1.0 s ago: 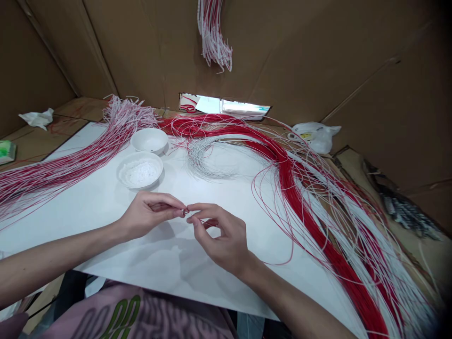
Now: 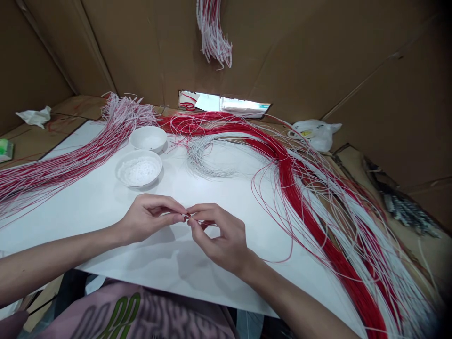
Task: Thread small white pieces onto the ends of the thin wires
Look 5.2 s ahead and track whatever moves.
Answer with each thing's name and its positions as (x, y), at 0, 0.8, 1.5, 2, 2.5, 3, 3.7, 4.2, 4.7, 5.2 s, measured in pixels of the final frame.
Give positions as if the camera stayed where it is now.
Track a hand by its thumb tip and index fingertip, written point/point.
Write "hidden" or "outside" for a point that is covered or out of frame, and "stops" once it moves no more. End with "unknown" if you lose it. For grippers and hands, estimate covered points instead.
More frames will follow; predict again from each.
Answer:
short thin wire: (196, 220) (192, 221) (191, 222) (191, 222) (188, 215) (189, 213) (200, 204) (199, 202) (198, 200) (196, 205)
left hand: (183, 218)/(186, 214) (183, 220)/(185, 217) (181, 221)/(186, 220) (181, 222)/(185, 219) (182, 218)/(183, 217) (179, 213)/(186, 214) (180, 207)/(184, 199) (172, 213)/(178, 201) (172, 208)/(178, 206) (173, 208)/(178, 210)
right hand: (194, 221)/(190, 223) (193, 223)/(188, 223) (192, 224)/(188, 225) (193, 224)/(187, 225) (194, 217)/(188, 216) (197, 215)/(189, 215) (199, 203)/(196, 205) (276, 186)/(275, 180) (201, 200)/(197, 201) (269, 177)/(263, 175)

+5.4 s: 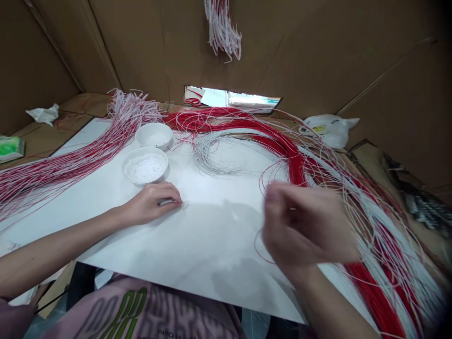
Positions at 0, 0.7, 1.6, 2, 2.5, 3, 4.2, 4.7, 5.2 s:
short thin wire: (202, 205) (199, 214) (198, 217) (198, 218) (196, 219) (195, 220) (198, 205) (202, 202) (203, 206)
left hand: (180, 204)/(183, 207) (185, 216)/(185, 210) (186, 218)/(185, 211) (186, 219)/(185, 213) (186, 220)/(187, 214) (189, 223)/(188, 216) (182, 206)/(184, 204) (182, 208)/(182, 204) (183, 207)/(184, 209)
right hand: (263, 187)/(257, 191) (202, 220)/(198, 224) (201, 223)/(197, 228) (202, 223)/(199, 230) (199, 222)/(193, 227) (197, 222)/(192, 224) (215, 212)/(204, 208) (206, 204)/(203, 207) (202, 208)/(202, 210)

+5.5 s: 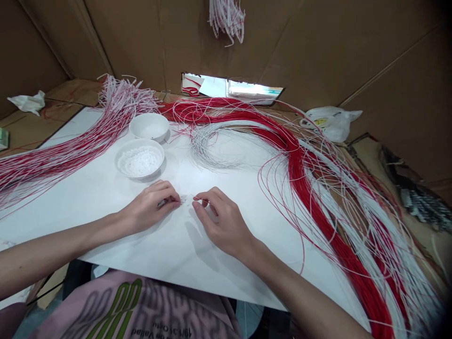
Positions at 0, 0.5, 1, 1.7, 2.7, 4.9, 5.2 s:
short thin wire: (197, 200) (189, 203) (190, 205) (194, 206) (194, 213) (212, 186) (206, 192)
left hand: (178, 201)/(180, 204) (182, 204)/(185, 201) (186, 207)/(188, 206) (185, 207)/(186, 201) (185, 211)/(185, 207) unknown
right hand: (197, 203)/(194, 202) (196, 206)/(187, 207) (196, 205)/(188, 206) (197, 212)/(191, 209) (197, 215)/(189, 217) (215, 192)/(211, 189) (207, 194)/(206, 193)

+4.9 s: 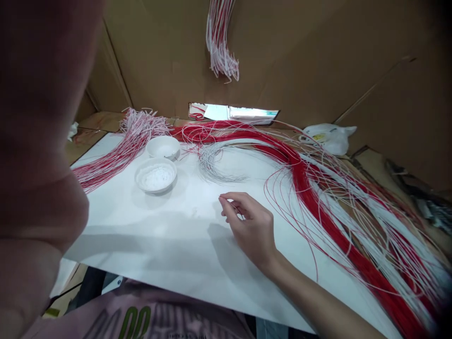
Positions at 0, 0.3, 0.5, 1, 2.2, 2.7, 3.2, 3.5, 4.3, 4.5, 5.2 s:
short thin wire: (221, 197) (216, 202) (213, 205) (207, 208) (209, 210) (210, 214) (208, 217) (208, 217) (211, 214) (211, 210) (217, 205)
right hand: (224, 202)/(220, 200) (217, 203)/(216, 203) (215, 204)/(215, 204) (208, 208)/(208, 210) (211, 212)/(207, 212) (213, 215)/(209, 215) (213, 218)/(209, 218) (214, 219)/(208, 220) (216, 216)/(211, 219) (215, 211)/(213, 216) (219, 207)/(216, 212)

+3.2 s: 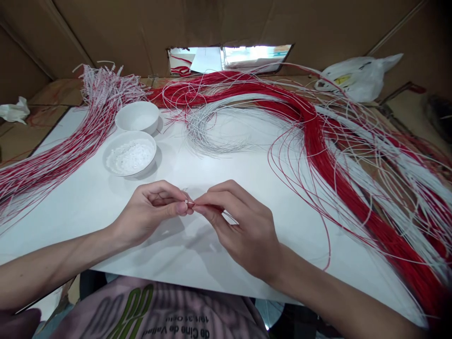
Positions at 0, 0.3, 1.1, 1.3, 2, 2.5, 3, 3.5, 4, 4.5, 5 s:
short thin wire: (194, 204) (195, 205) (197, 201) (200, 193) (209, 185) (206, 185) (210, 208) (205, 215) stops
left hand: (189, 205)/(183, 200) (188, 207)/(183, 204) (147, 138)/(145, 134) (133, 113)/(135, 115) (137, 161)/(138, 167) (134, 152)/(137, 157) (184, 209)/(183, 205) (184, 213)/(181, 205) (187, 216)/(184, 209) (188, 215)/(182, 203) (185, 216)/(184, 207)
right hand: (201, 206)/(194, 207) (202, 207)/(193, 209) (204, 202)/(197, 207) (205, 194)/(203, 200) (211, 187)/(207, 194) (207, 188)/(204, 191) (205, 208)/(201, 209) (200, 217)/(193, 220) stops

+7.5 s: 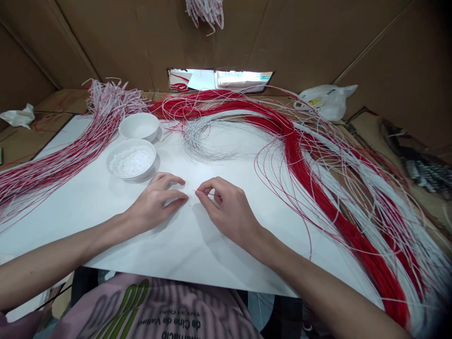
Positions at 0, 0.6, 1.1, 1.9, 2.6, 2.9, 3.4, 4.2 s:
short thin wire: (203, 193) (192, 202) (191, 204) (190, 206) (191, 194) (190, 197) (201, 190) (197, 196)
left hand: (183, 197)/(188, 200) (180, 201)/(182, 198) (180, 204)/(182, 201) (181, 208)/(185, 204) (175, 193)/(177, 192) (180, 196)/(183, 194) (177, 191)/(182, 189) (178, 192)/(180, 192)
right hand: (200, 192)/(199, 195) (197, 206)/(190, 207) (197, 207)/(190, 210) (193, 208)/(186, 210) (210, 202)/(197, 198) (192, 199)/(190, 201) (201, 190)/(201, 194) (196, 196)/(196, 198)

